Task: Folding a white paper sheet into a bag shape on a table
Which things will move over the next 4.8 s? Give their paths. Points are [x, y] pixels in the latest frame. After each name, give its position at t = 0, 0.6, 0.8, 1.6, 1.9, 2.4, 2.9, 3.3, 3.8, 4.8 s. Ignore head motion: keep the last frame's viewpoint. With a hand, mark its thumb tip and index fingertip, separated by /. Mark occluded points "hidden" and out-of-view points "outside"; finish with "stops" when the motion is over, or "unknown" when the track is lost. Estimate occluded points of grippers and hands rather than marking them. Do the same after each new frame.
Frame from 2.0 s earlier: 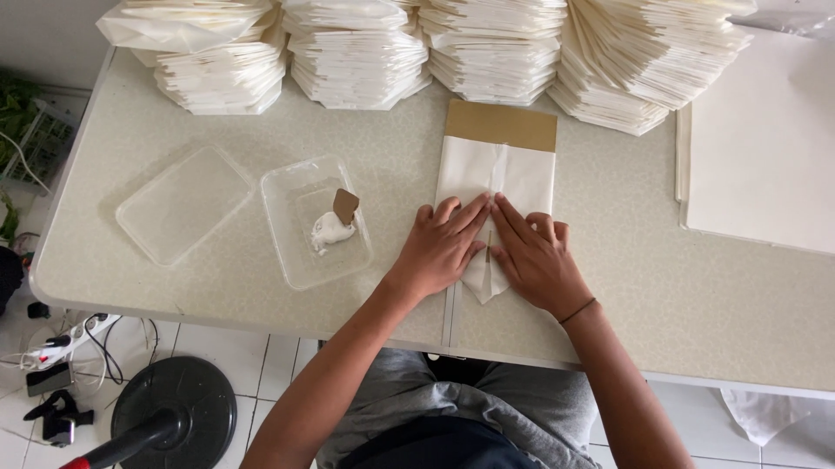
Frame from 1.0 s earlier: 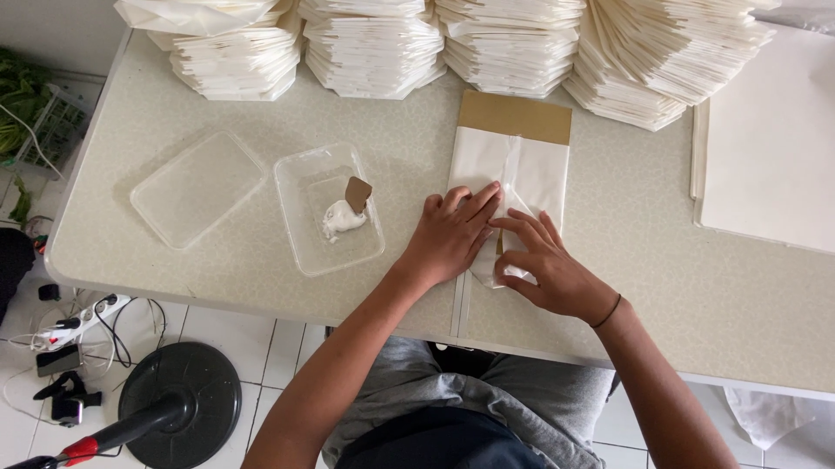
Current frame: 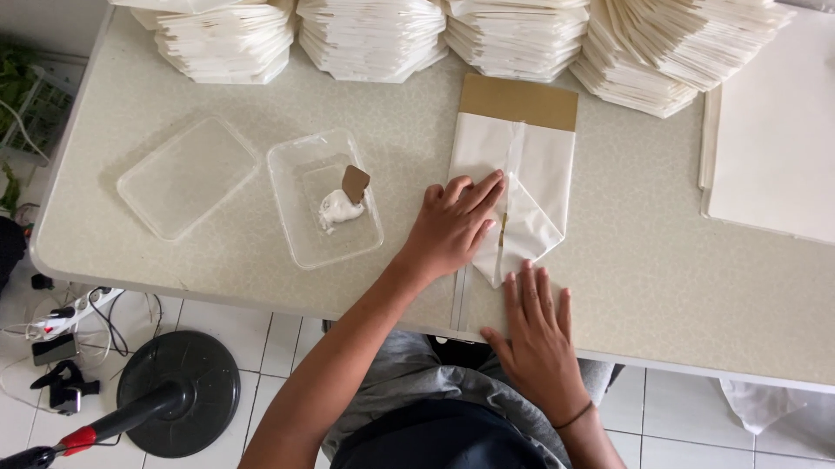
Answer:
right hand: [482, 333]/[509, 274] [487, 319]/[496, 271] [489, 316]/[496, 274] [501, 281]/[507, 253] [508, 277]/[510, 264] [493, 291]/[496, 276] [495, 282]/[499, 277] [496, 261]/[503, 270] [492, 273]/[500, 257] [498, 299]/[498, 284]

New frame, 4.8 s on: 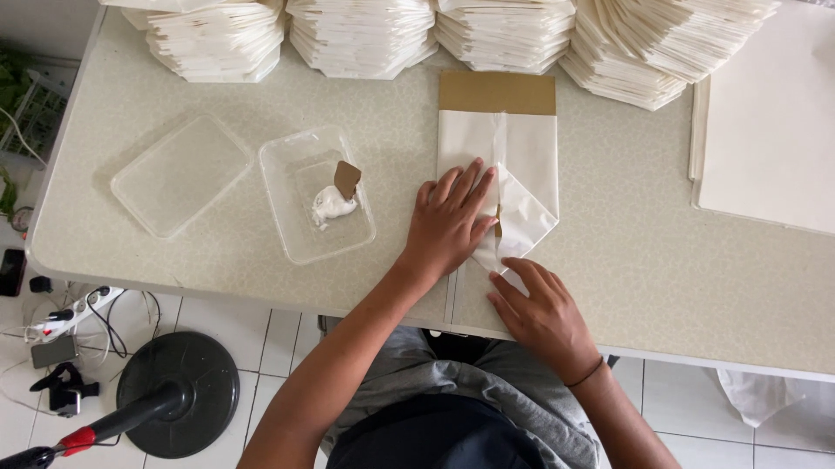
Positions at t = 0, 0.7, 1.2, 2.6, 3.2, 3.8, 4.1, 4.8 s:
left hand: [493, 218]/[491, 173] [489, 219]/[492, 176] [468, 257]/[483, 231] [487, 200]/[489, 171] [491, 200]/[495, 169] [475, 206]/[488, 193] [474, 210]/[481, 201] [484, 214]/[495, 215]
right hand: [489, 292]/[488, 277] [495, 293]/[492, 279] [525, 263]/[519, 238] [507, 189]/[508, 175] [509, 178]/[507, 172] [512, 214]/[509, 217] [518, 208]/[512, 202] [522, 212]/[515, 206]

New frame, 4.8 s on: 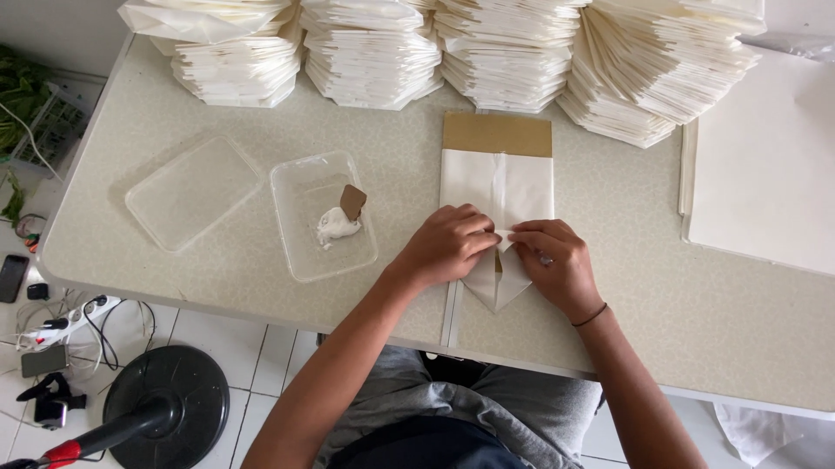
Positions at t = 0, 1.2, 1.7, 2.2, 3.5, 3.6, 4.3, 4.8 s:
left hand: [482, 242]/[492, 243] [479, 241]/[481, 246] [477, 247]/[483, 250] [475, 243]/[484, 244] [476, 246]/[478, 244] [473, 248]/[477, 246] [474, 247]/[481, 245] [469, 247]/[472, 229]
right hand: [518, 241]/[512, 236] [512, 248]/[502, 242] [508, 262]/[500, 253] [505, 261]/[500, 254] [506, 255]/[503, 246] [506, 256]/[502, 248] [508, 262]/[499, 243] [532, 264]/[530, 242]

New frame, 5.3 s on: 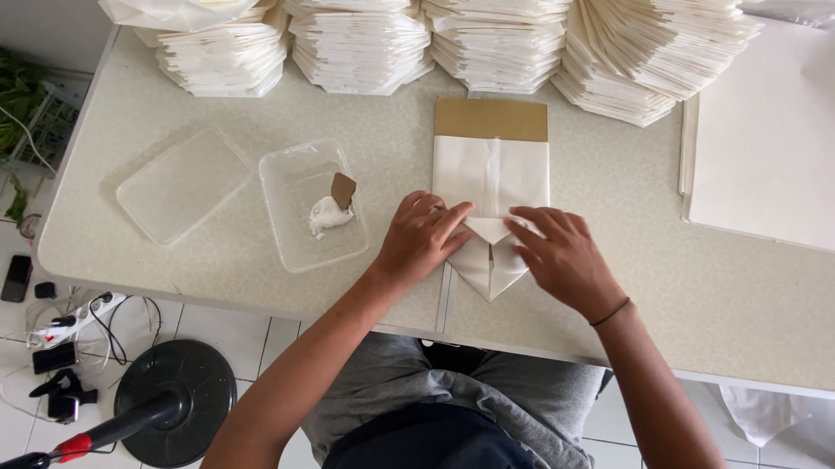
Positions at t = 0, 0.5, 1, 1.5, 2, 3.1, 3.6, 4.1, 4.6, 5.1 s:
left hand: [465, 232]/[470, 208] [455, 248]/[476, 238] [459, 258]/[479, 250] [456, 282]/[471, 269] [462, 279]/[470, 269] [463, 280]/[461, 270] [470, 273]/[466, 267] [467, 276]/[468, 270] [467, 288]/[469, 274] [476, 269]/[472, 263]
right hand: [515, 250]/[503, 228] [525, 268]/[511, 232] [499, 295]/[492, 253] [497, 304]/[492, 270] [502, 295]/[494, 275] [501, 297]/[501, 274] [470, 308]/[501, 285] [477, 312]/[474, 305] [496, 290]/[480, 290] [497, 272]/[502, 267]

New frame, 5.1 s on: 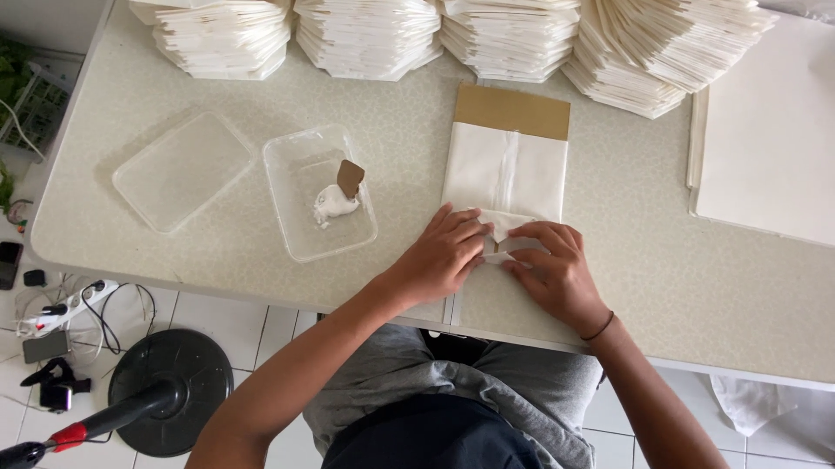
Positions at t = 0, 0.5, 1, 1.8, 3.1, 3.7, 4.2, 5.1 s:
left hand: [484, 260]/[481, 254] [485, 250]/[481, 247] [485, 240]/[486, 236] [486, 236]/[485, 206] [490, 233]/[491, 207] [490, 224]/[495, 208] [496, 232]/[488, 210] [488, 238]/[488, 203]
right hand: [507, 263]/[511, 258] [510, 254]/[515, 253] [507, 248]/[514, 247] [505, 244]/[524, 219] [503, 242]/[519, 214] [529, 233]/[518, 210] [505, 256]/[501, 249] [501, 241]/[522, 209]

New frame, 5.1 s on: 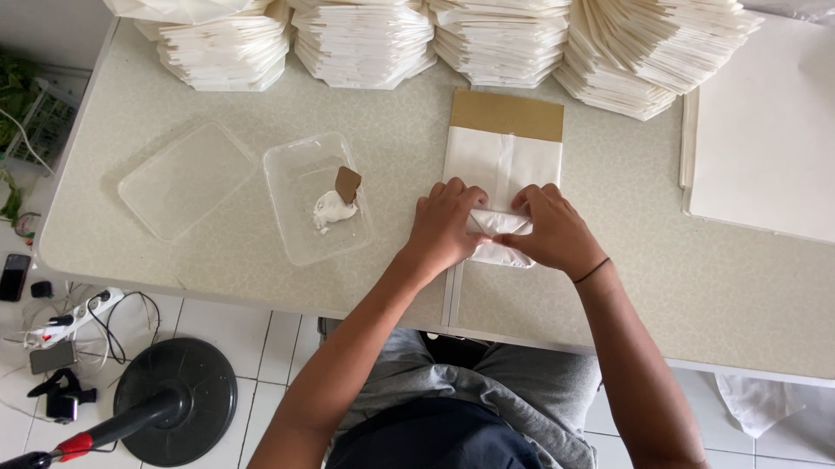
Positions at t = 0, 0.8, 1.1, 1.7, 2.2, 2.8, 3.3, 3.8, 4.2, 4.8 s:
left hand: [483, 240]/[483, 206] [487, 241]/[492, 224] [480, 257]/[488, 256] [469, 284]/[486, 259] [475, 308]/[471, 252] [489, 301]/[487, 252] [462, 300]/[446, 249] [483, 307]/[474, 254] [467, 308]/[446, 253] [456, 267]/[455, 238]
right hand: [496, 243]/[516, 211] [498, 244]/[510, 228] [507, 264]/[512, 262] [476, 308]/[498, 266] [494, 315]/[515, 265] [469, 313]/[489, 256] [508, 300]/[534, 259] [468, 314]/[493, 262] [508, 300]/[531, 259] [522, 275]/[541, 268]

